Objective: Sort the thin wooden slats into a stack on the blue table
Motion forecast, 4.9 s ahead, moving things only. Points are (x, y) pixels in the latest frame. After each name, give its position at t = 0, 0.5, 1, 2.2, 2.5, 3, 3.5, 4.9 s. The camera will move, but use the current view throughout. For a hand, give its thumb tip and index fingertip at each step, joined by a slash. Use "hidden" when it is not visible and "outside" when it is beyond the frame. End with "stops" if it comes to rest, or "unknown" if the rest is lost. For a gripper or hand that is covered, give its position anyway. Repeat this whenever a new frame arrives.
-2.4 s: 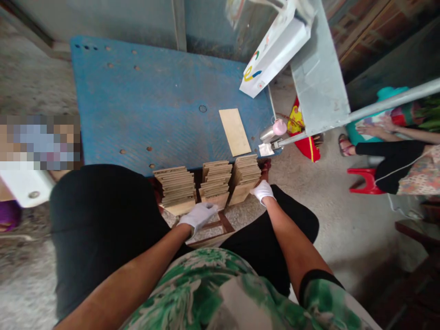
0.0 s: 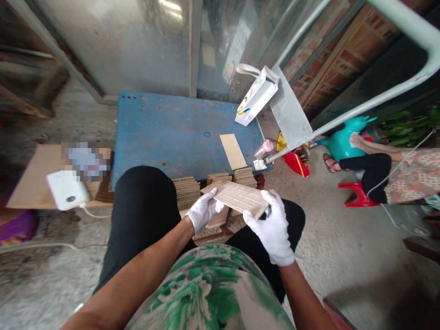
thin wooden slat: (240, 198) (212, 188) (205, 181) (213, 188) (211, 187) (227, 150) (230, 144) (230, 146)
left hand: (217, 191)/(220, 191) (213, 189)/(214, 191) (211, 182)/(212, 185) (211, 183)/(213, 190) (212, 183)/(214, 190) (217, 189)/(218, 198) (217, 192)/(220, 202) (218, 194)/(220, 204)
right hand: (248, 212)/(264, 194) (229, 211)/(234, 194) (231, 193)/(225, 187) (209, 207)/(227, 186) (207, 205)/(224, 185) (221, 164)/(238, 152) (225, 155)/(242, 143) (224, 155)/(240, 147)

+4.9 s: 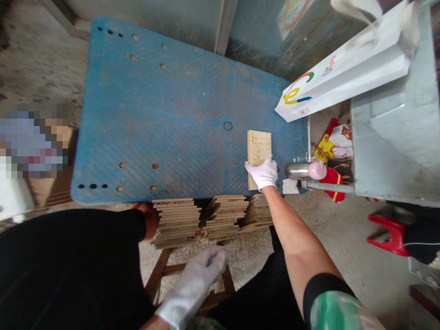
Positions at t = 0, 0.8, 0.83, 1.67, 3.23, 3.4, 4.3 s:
thin wooden slat: hidden (258, 244) (258, 244) (258, 244) outside outside (236, 273)
left hand: (225, 253)/(226, 253) (238, 262)/(233, 260) (238, 263)/(233, 262) (233, 261)/(225, 262) (242, 297)/(246, 280) (239, 291)/(241, 274) (238, 277)/(241, 261)
right hand: (246, 163)/(271, 155) (266, 204)/(290, 198) (264, 207)/(289, 202) (249, 220)/(282, 213) (287, 286)/(320, 233) (254, 279)/(299, 239) (222, 269)/(253, 229)

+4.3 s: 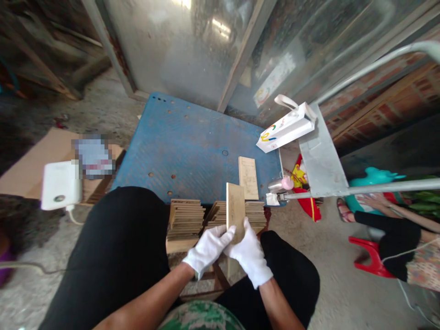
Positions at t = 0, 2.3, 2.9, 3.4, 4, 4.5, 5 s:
thin wooden slat: (236, 225) (250, 176) stops
thin wooden slat: hidden (249, 227) (247, 232) (248, 232) (264, 244) (249, 234) (231, 214)
left hand: (237, 230)/(238, 232) (234, 240)/(232, 247) (234, 243)/(230, 250) (232, 241)/(231, 247) (243, 252)/(242, 237) (241, 248)/(243, 247) (233, 233)/(235, 233)
right hand: (224, 242)/(245, 218) (255, 208)/(271, 203) (242, 225)/(269, 220) (247, 225)/(266, 219) (260, 240)/(285, 222) (252, 234)/(282, 207) (224, 250)/(250, 218)

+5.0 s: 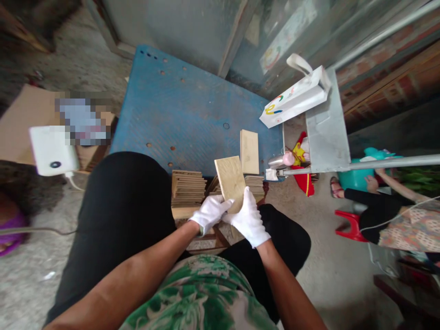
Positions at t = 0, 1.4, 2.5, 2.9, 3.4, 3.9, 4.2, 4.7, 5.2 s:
thin wooden slat: (232, 184) (251, 149) stops
thin wooden slat: hidden hidden (248, 195) (247, 199) (247, 199) (251, 201) (258, 211) (254, 212) (235, 193)
left hand: (233, 202)/(234, 202) (229, 203)/(228, 213) (236, 206)/(234, 213) (233, 210)/(231, 215) (233, 210)/(231, 216) (234, 212)/(234, 210) (240, 220)/(240, 212) (236, 216)/(239, 214) (235, 204)/(227, 213)
right hand: (224, 215)/(248, 189) (241, 157)/(259, 151) (254, 187)/(268, 184) (242, 196)/(267, 192) (243, 196)/(266, 192) (250, 203)/(268, 196) (254, 215)/(279, 203) (246, 215)/(281, 193) (224, 218)/(250, 194)

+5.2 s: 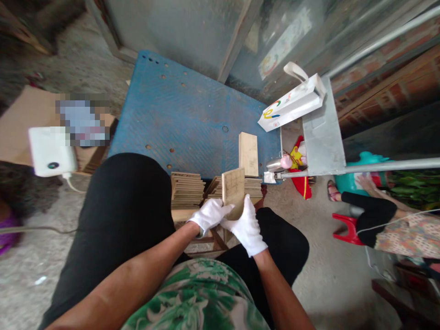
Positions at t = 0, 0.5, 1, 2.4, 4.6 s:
thin wooden slat: (234, 195) (233, 194) (252, 160) (250, 152) (250, 152)
thin wooden slat: hidden hidden hidden (246, 193) (257, 213)
left hand: (234, 206)/(226, 215) (231, 195)/(231, 199) (229, 207)/(231, 214) (232, 208)/(231, 215) (238, 220)/(241, 214)
right hand: (223, 220)/(249, 196) (222, 207)/(240, 189) (241, 164)/(259, 159) (254, 179)/(264, 179) (249, 218)/(281, 199)

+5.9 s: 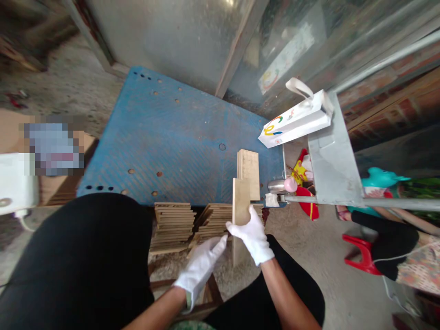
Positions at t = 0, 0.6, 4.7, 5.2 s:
thin wooden slat: (241, 218) (251, 172) (251, 205) (251, 205)
left hand: (227, 239)/(229, 243) (224, 250)/(225, 257) unknown
right hand: (230, 223)/(250, 205) (240, 177)/(258, 170) unknown

